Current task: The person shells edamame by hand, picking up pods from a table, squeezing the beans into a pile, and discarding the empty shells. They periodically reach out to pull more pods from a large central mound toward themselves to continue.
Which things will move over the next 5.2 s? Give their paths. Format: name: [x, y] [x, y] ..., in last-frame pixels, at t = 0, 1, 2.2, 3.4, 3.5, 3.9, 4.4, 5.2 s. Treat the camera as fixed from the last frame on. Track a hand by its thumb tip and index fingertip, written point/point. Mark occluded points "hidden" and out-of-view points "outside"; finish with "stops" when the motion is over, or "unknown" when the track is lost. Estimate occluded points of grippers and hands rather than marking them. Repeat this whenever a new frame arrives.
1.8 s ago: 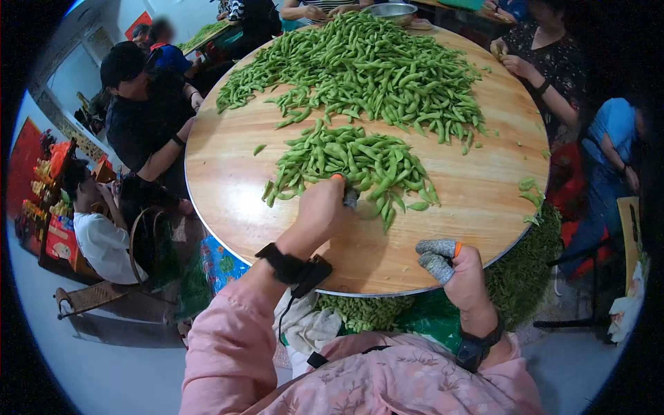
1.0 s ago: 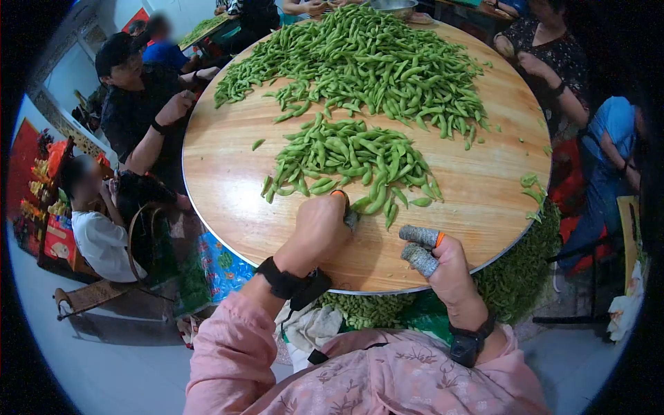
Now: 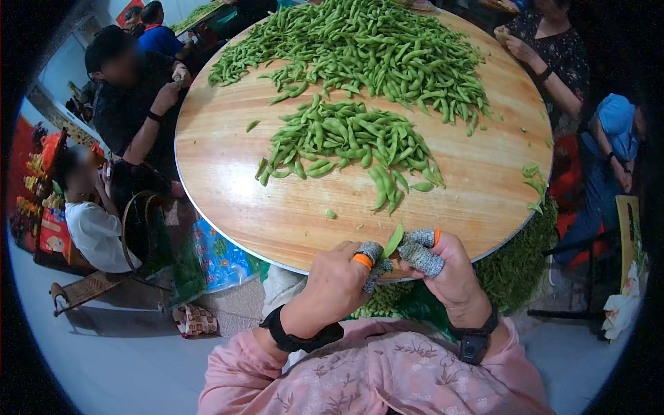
green edamame pod: [393, 241] [395, 246] [446, 243] hidden hidden hidden hidden hidden
green edamame pod: [380, 193] [380, 193] [380, 193] [385, 250] [376, 265] [355, 252] [365, 242] [389, 242]
left hand: [365, 276]/[373, 255] [369, 280]/[374, 263] [330, 237]/[333, 213] [377, 225]/[378, 225] [373, 228]/[375, 229] [354, 286]/[354, 270] [346, 267]/[346, 252] [367, 278]/[373, 256]
right hand: [406, 253]/[399, 252] [402, 256]/[398, 256] [455, 247]/[453, 238] [411, 251]/[405, 232] [403, 252]/[399, 230] [433, 251]/[428, 238] [408, 264]/[402, 244] [400, 256]/[392, 260]

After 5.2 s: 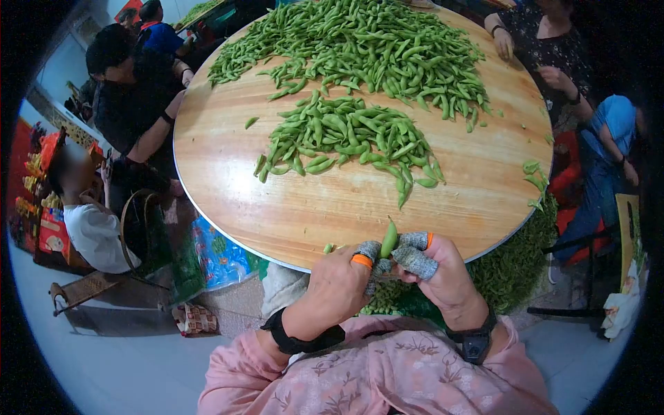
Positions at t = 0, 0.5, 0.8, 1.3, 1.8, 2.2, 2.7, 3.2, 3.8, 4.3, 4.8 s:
green edamame pod: [389, 239] [389, 240] [386, 242] [381, 255] [379, 246] [380, 253] [381, 247] [389, 259] [385, 260] [396, 269] [441, 267]
left hand: [367, 275]/[373, 253] [365, 283]/[369, 255] [374, 272]/[372, 256] [363, 254]/[371, 264] [381, 267]/[382, 256] [375, 273]/[378, 263] [374, 265]/[374, 245] [365, 283]/[376, 259] [377, 272]/[380, 270] [384, 280]/[394, 273] [383, 283]/[400, 259]
right hand: [400, 253]/[393, 257] [396, 251]/[391, 250] [393, 259]/[387, 257] [387, 265]/[381, 257] [390, 255]/[385, 259] [395, 257]/[389, 258] [405, 252]/[399, 246] [396, 260]/[388, 261] [396, 270]/[391, 262] [410, 278]/[406, 272] [466, 266]/[466, 254]

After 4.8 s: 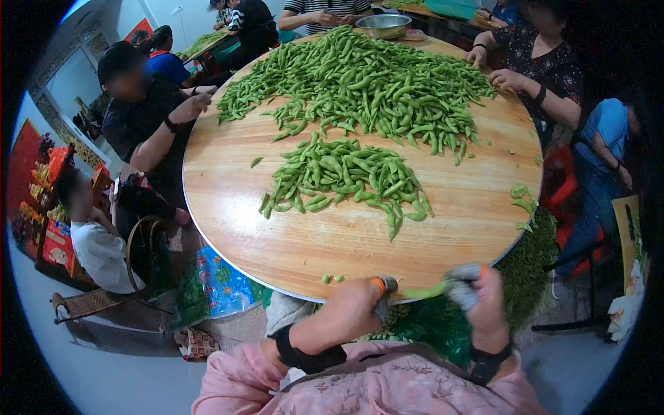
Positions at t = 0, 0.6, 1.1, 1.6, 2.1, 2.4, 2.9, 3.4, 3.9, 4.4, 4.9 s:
green edamame pod: hidden hidden [382, 271] [384, 279] [383, 276] [380, 276] [378, 271] [380, 273] [377, 274] [378, 277] [364, 271]
left hand: [374, 308]/[390, 286] [365, 218]/[368, 214] [376, 279]/[376, 284] [371, 293]/[374, 289] [372, 299]/[373, 283] [377, 292]/[381, 280] [359, 299]/[370, 273] [357, 299]/[367, 276] [367, 291]/[374, 274] [362, 289]/[371, 271] [363, 271]/[369, 277]
right hand: [449, 289]/[449, 278] [494, 268]/[494, 260] [397, 278]/[387, 271] [390, 282]/[384, 280] [389, 281]/[384, 278] [390, 283]/[383, 279] [386, 279]/[377, 274] [387, 281]/[380, 277] [388, 282]/[381, 278] [388, 278]/[382, 274] [381, 278]/[375, 274]

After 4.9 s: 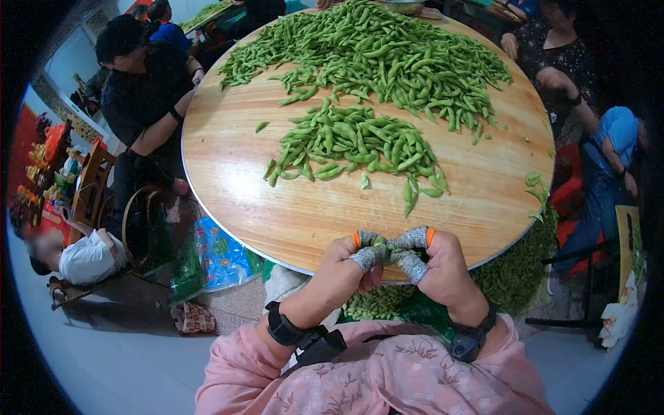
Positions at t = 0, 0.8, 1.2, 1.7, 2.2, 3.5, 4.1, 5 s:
green edamame pod: [382, 247] [391, 267] [384, 257] [373, 267] [382, 267] [398, 243] [403, 247] [402, 260]
left hand: [381, 247]/[387, 254] [385, 280]/[387, 275] [378, 264]/[378, 259] [367, 269]/[375, 258] [372, 273]/[377, 245] [382, 274]/[382, 261] [383, 279]/[384, 265] [396, 272]/[393, 282]
right hand: [400, 256]/[394, 251] [404, 267]/[397, 262] [396, 256]/[390, 252] [384, 271]/[373, 261] [401, 262]/[393, 260] [413, 261]/[405, 261] [412, 261]/[405, 263] [408, 276]/[401, 271]

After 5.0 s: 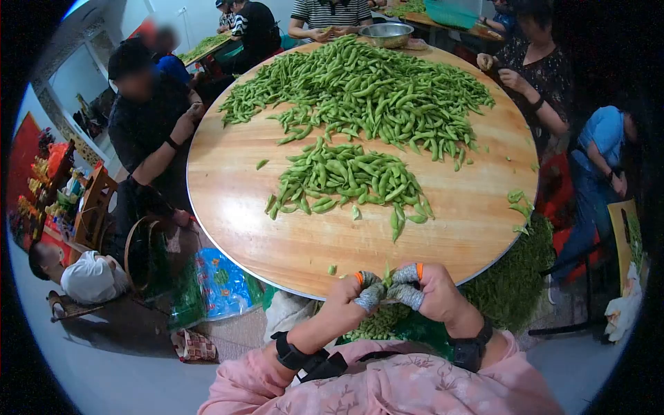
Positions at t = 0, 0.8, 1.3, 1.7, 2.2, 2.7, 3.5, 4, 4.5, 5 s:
green edamame pod: hidden hidden [390, 252] [387, 261] [389, 264] [393, 266] [393, 270] [390, 274] [383, 275] [378, 292]
left hand: [383, 289]/[382, 298] [387, 199]/[385, 198] [373, 264]/[375, 251] [370, 287]/[373, 273] [365, 292]/[363, 284] [369, 297]/[371, 284] [367, 296]/[373, 277] [371, 296]/[372, 285] [379, 284]/[377, 286] [374, 305]/[378, 301]
right hand: [395, 292]/[388, 288] [493, 272]/[492, 262] [406, 250]/[396, 241] [404, 269]/[394, 266] [395, 273]/[389, 272] [398, 273]/[389, 261] [403, 283]/[395, 281] [395, 285]/[390, 282] [391, 289]/[388, 287] [394, 297]/[389, 292]

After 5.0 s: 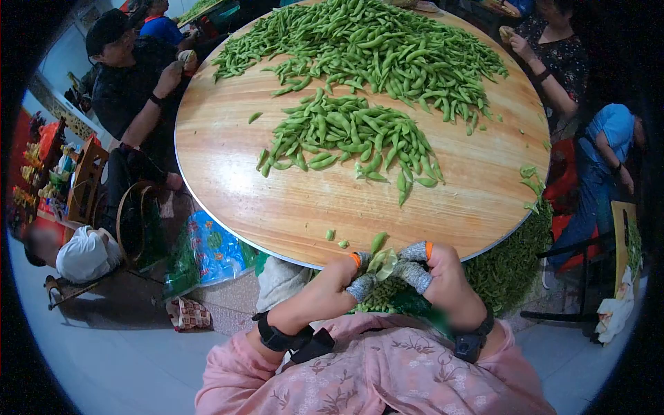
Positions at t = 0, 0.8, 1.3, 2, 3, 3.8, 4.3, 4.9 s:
green edamame pod: [383, 265] [392, 279] hidden hidden hidden hidden hidden hidden
short green edamame pod: [379, 242] [379, 242] [388, 246] [401, 253] [407, 250] [405, 254] [395, 266] [505, 255]
left hand: [378, 279]/[383, 275] [388, 285]/[394, 269] [381, 239]/[370, 228] [391, 250]/[394, 256] [375, 278]/[393, 255] [377, 277]/[386, 259] [390, 267]/[387, 272] [361, 267]/[377, 251]
right hand: [401, 271]/[396, 265] [405, 291]/[394, 278] [530, 258]/[534, 242] [418, 256]/[410, 244] [410, 261]/[403, 257] [412, 258]/[404, 254] [406, 272]/[398, 264] [509, 261]/[507, 250]

